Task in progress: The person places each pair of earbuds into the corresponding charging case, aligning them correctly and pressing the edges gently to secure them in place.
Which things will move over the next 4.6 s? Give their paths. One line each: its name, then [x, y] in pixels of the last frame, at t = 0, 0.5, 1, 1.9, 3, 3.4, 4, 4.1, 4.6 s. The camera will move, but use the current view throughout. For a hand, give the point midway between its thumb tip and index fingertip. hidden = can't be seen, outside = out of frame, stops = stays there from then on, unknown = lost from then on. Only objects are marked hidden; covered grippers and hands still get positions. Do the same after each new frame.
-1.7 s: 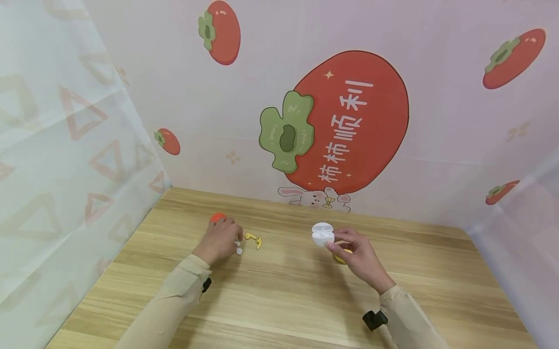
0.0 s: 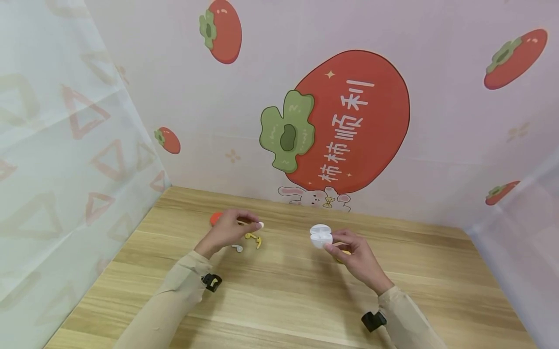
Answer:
white earbud: [260, 225] [269, 222] [276, 223] [298, 220] [312, 223] [311, 225] stops
left hand: [260, 227] [269, 224] [277, 224] [298, 220] [315, 225] [311, 228] stops
right hand: [324, 246] [322, 246] [321, 246] [315, 240] stops

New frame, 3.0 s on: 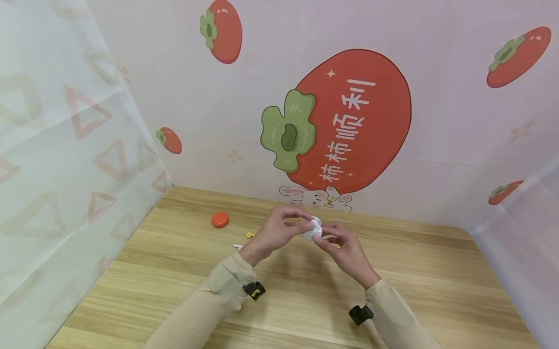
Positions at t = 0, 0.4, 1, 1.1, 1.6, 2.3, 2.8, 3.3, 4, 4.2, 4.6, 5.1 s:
left hand: [315, 224] [312, 228] [313, 233] [313, 232] [314, 229] [315, 229] [306, 223] [286, 218] [255, 230] [249, 237] [242, 245] [240, 249]

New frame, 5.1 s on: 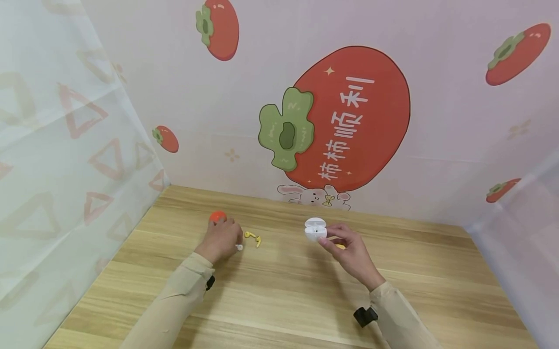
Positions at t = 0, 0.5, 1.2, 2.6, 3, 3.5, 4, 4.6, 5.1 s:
white earbud: [239, 247] [240, 247] [249, 242] [300, 221] [305, 222] [308, 223] [307, 225] stops
left hand: [238, 249] [238, 250] [251, 244] [301, 224] [306, 225] [309, 227] [308, 228] [308, 234] [311, 234]

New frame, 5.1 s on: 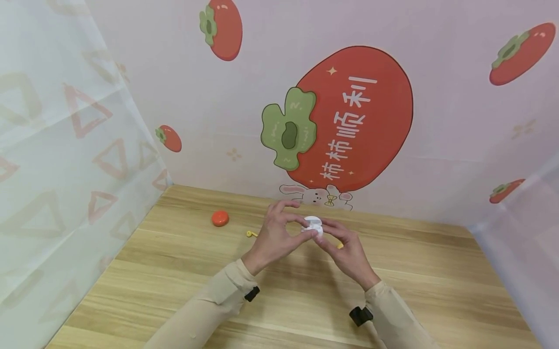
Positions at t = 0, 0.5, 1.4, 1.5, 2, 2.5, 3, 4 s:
left hand: [313, 233] [308, 230] [304, 228] [305, 229] [300, 220] [303, 226] [304, 231] [314, 234]

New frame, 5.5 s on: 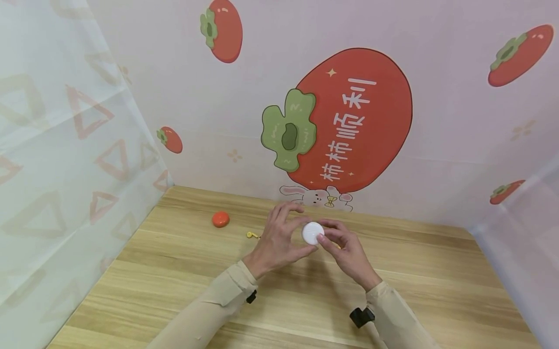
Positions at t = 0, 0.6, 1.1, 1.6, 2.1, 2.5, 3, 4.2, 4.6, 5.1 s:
white charging case: [313, 234] [308, 232] [282, 218] [248, 202] [237, 206] [239, 210] [239, 216] stops
left hand: [315, 237] [310, 235] [283, 222] [248, 206] [237, 208] [238, 213] [240, 219] [239, 221] [243, 214] [267, 221]
right hand: [316, 238] [318, 236] [327, 234] [329, 239] [329, 242] unknown

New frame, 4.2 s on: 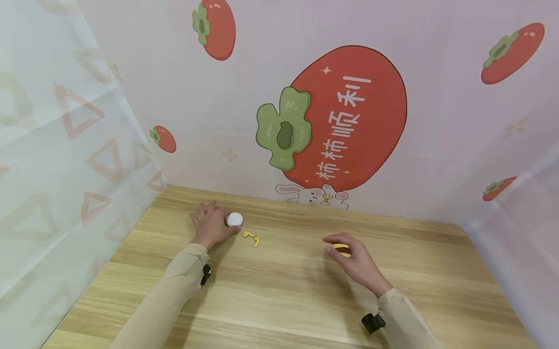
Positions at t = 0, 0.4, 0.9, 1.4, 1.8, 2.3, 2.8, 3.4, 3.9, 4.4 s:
yellow charging case: [341, 250] [341, 250] [341, 250] [341, 250] [341, 252] [341, 251] [335, 245] [323, 248] [320, 249] [317, 246]
left hand: [234, 221] [238, 214] [263, 220] [286, 234] [294, 243] [299, 245] [307, 240] [315, 244] stops
right hand: [324, 246] [331, 246] [344, 249] [347, 253] [344, 254] [342, 254] [335, 250] [323, 252] [320, 253] [319, 250]

